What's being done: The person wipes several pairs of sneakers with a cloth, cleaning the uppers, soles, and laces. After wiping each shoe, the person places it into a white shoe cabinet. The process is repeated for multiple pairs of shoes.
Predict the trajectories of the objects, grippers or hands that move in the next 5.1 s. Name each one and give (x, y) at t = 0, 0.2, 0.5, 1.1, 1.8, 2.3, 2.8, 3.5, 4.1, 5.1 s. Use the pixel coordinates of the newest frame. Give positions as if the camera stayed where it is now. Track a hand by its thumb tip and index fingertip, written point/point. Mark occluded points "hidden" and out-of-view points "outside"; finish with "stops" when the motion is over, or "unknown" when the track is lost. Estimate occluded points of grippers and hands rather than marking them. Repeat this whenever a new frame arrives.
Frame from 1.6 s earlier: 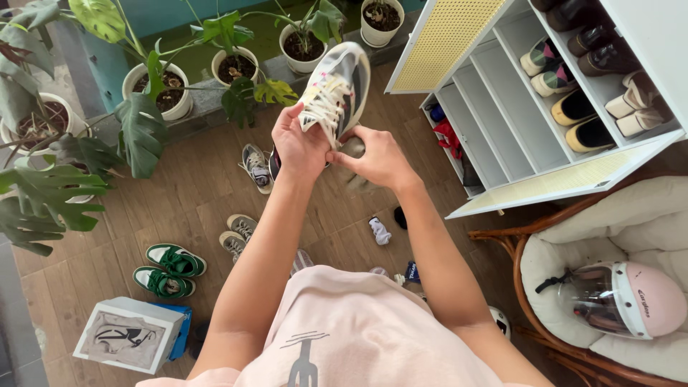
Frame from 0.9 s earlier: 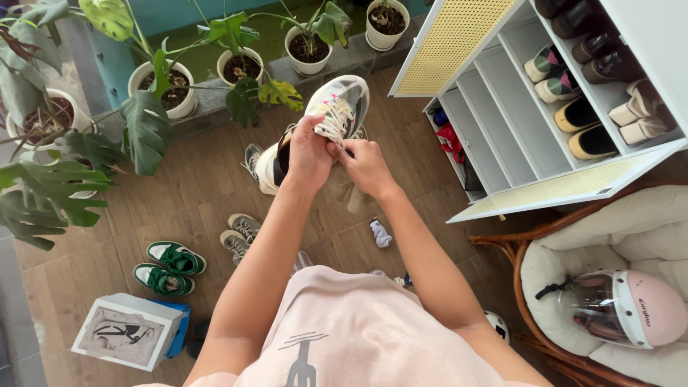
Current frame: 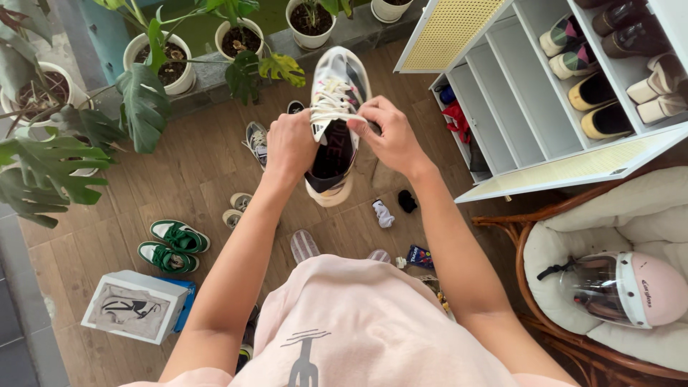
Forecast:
white and cream running sneaker with dark stripes: (335, 124) (326, 117) (321, 107) (326, 101) (324, 108) (335, 106) (329, 109) (412, 91) (531, 52) (555, 28)
beige cleaning cloth: (382, 172) (374, 181) (377, 190) (383, 136) (387, 178) (394, 151) (404, 159) (423, 167) (500, 110) (552, 93)
green and pink sneaker with cream sole: (573, 61) (573, 61) (573, 61) (573, 61) (573, 61) (573, 61) (573, 61) (573, 61) (573, 61) (612, 36)
left hand: (318, 125)/(315, 120) (307, 122)/(306, 116) (301, 129)/(299, 112) (303, 131)/(302, 113) (318, 123)/(309, 110) (325, 119)/(316, 107) (313, 123)/(315, 109) (396, 117)/(394, 84) (503, 84)/(501, 69) (539, 41)/(539, 31)
right hand: (348, 124)/(358, 121) (341, 141)/(355, 124) (350, 162)/(356, 162) (361, 83)/(347, 87) (376, 145)/(371, 129) (376, 121)/(380, 113) (387, 117)/(389, 117) (434, 107)/(435, 115) (525, 76)/(517, 86) (566, 82)/(586, 79)

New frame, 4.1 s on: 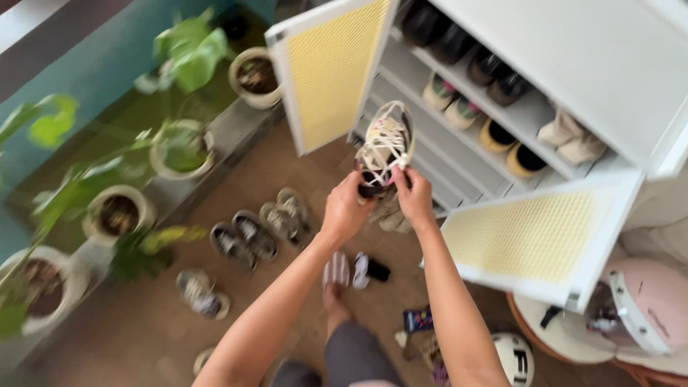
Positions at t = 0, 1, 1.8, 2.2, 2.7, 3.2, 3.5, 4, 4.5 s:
white and cream running sneaker with dark stripes: (385, 148) (406, 79) (426, 88) stops
beige cleaning cloth: (391, 213) (442, 137) (488, 190) (498, 189) (501, 174) (495, 179) (492, 183) (475, 166) (459, 151)
yellow flat shoe with black lining: (498, 135) (498, 135) (502, 142) (510, 147) (510, 144) (514, 151) (516, 149) (514, 141) (514, 141)
green and pink sneaker with cream sole: (440, 91) (440, 91) (440, 91) (440, 91) (440, 91) (440, 91) (440, 91) (453, 98) (470, 104)
green and pink sneaker with cream sole: (463, 112) (458, 111) (468, 120) (468, 120) (468, 120) (468, 120) (468, 120) (465, 119) (477, 129)
left hand: (374, 198)/(362, 184) (398, 97)/(392, 88) (482, 161)/(491, 136) (514, 162)/(494, 132) (519, 155)/(503, 136) (525, 161)/(516, 154) (511, 157)/(507, 151) (455, 102)/(454, 96) (469, 110)/(470, 108)
right hand: (395, 168)/(395, 175) (450, 119)/(468, 109) (517, 171)/(539, 178) (520, 162)/(528, 175) (516, 161)/(556, 173) (515, 173)/(545, 170) (514, 176)/(525, 169) (451, 118)/(481, 116) (467, 125)/(495, 125)

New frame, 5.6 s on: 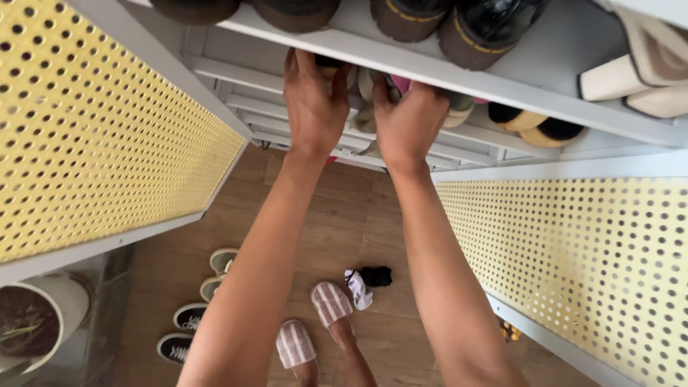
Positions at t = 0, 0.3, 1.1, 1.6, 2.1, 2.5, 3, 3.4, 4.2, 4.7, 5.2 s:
white and cream running sneaker with dark stripes: (331, 71) (327, 62) (294, 173) stops
beige cleaning cloth: (367, 125) (369, 126) outside outside outside outside (328, 364) (372, 316) outside hidden hidden
white sock with black markings: hidden hidden outside outside outside outside (304, 341) (350, 285) outside outside outside
green and pink sneaker with cream sole: (374, 84) (372, 78) (367, 169) stops
left hand: (337, 66)/(314, 27) (340, 59)/(320, 25) outside outside outside outside outside outside outside outside outside
right hand: (375, 76)/(395, 72) (374, 66)/(405, 57) outside outside outside outside (308, 357)/(308, 337) (355, 306)/(356, 284) outside outside outside

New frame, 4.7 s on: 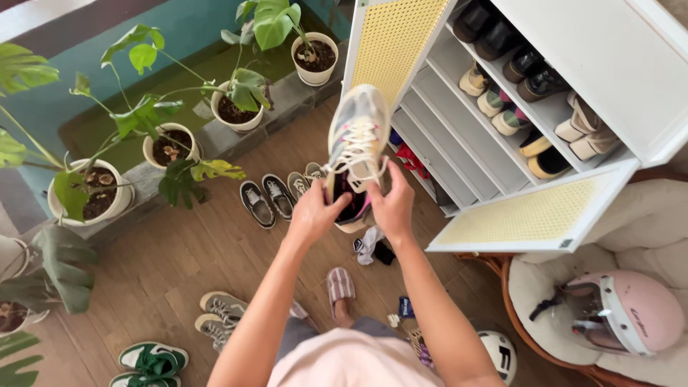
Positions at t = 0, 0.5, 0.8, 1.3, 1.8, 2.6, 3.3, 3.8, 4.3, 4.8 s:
white and cream running sneaker with dark stripes: (357, 151) (347, 140) (337, 142) (341, 152) (312, 151) (321, 161) (321, 160) (302, 158) (293, 149) (284, 134)
beige cleaning cloth: hidden hidden hidden hidden (402, 193) (374, 211) (396, 141) (334, 184) (326, 167) (324, 149)
left hand: (346, 195)/(327, 193) (333, 202)/(330, 191) (327, 171)/(323, 160) (323, 173)/(312, 158) (285, 168)/(298, 158) (288, 175)/(304, 166) (281, 167)/(305, 158) (263, 173)/(286, 159) (258, 171)/(279, 154) (248, 162)/(267, 141)
right hand: (370, 180)/(381, 157) (357, 183)/(365, 164) (343, 193)/(355, 171) (328, 208)/(350, 180) (411, 185)/(422, 155) (390, 159)/(376, 171) (399, 147)/(399, 121) (348, 185)/(341, 181) (324, 202)/(315, 172) (316, 186)/(308, 154)

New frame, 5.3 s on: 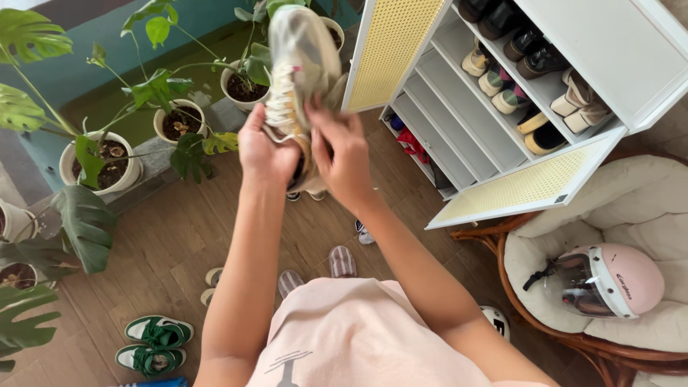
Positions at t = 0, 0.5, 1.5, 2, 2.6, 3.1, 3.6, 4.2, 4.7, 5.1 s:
white and cream running sneaker with dark stripes: (301, 91) (292, 78) (258, 61) (278, 68) (253, 68) (259, 111) (232, 72) (212, 70) (185, 101) (131, 113)
beige cleaning cloth: (329, 97) (333, 97) (342, 163) (326, 99) (314, 104) (292, 130) (298, 95) (275, 74) (278, 74) (246, 165)
left hand: (260, 104)/(281, 86) (258, 98)/(276, 79) (211, 71)/(223, 46) (247, 94)/(262, 66) (304, 115)/(280, 98) (269, 124)/(262, 109) (283, 126)/(276, 109) (267, 115)/(261, 102) (231, 120)/(213, 105) (147, 118)/(130, 102)
right hand: (315, 135)/(309, 108) (330, 113)/(334, 97) (347, 141)/(347, 128) (303, 171)/(328, 97) (309, 151)/(310, 109) (317, 176)/(288, 156) (304, 137)/(289, 110) (274, 124)/(267, 93) (283, 134)/(274, 104) (273, 180)/(246, 156)

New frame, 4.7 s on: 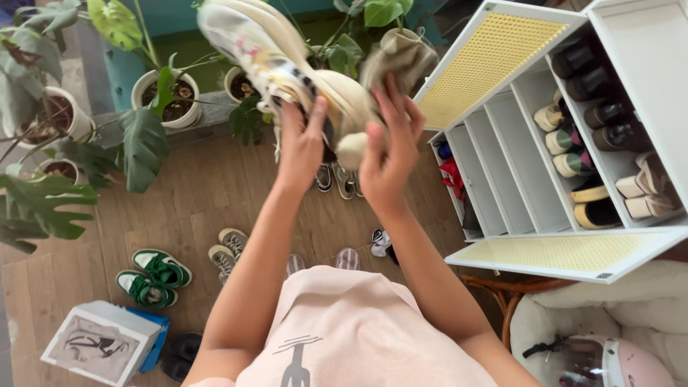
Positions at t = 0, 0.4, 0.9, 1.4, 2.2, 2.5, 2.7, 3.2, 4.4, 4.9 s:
white and cream running sneaker with dark stripes: (285, 70) (236, 66) (217, 93) (261, 123) (277, 118) (259, 119) (256, 123) (242, 115) (251, 113) (249, 95)
beige cleaning cloth: (392, 70) (319, 145) (302, 120) (313, 67) (279, 86) (279, 155) (310, 60) (306, 137) (313, 131) (314, 131)
left hand: (320, 99)/(307, 80) (249, 76)/(237, 56) (230, 85)/(227, 81) (267, 105)/(274, 101) (269, 112)/(288, 124) (208, 121)/(232, 116) (260, 120)/(263, 110) (223, 107)/(228, 108) (228, 102)/(235, 101) (235, 98)/(237, 95)
right hand: (375, 127)/(376, 96) (339, 167)/(323, 137) (295, 162)/(292, 150) (301, 119)/(301, 83) (281, 123)/(266, 95) (298, 166)/(282, 155) (308, 122)/(304, 94) (321, 141)/(312, 126) (319, 144)/(310, 113) (315, 152)/(313, 124)

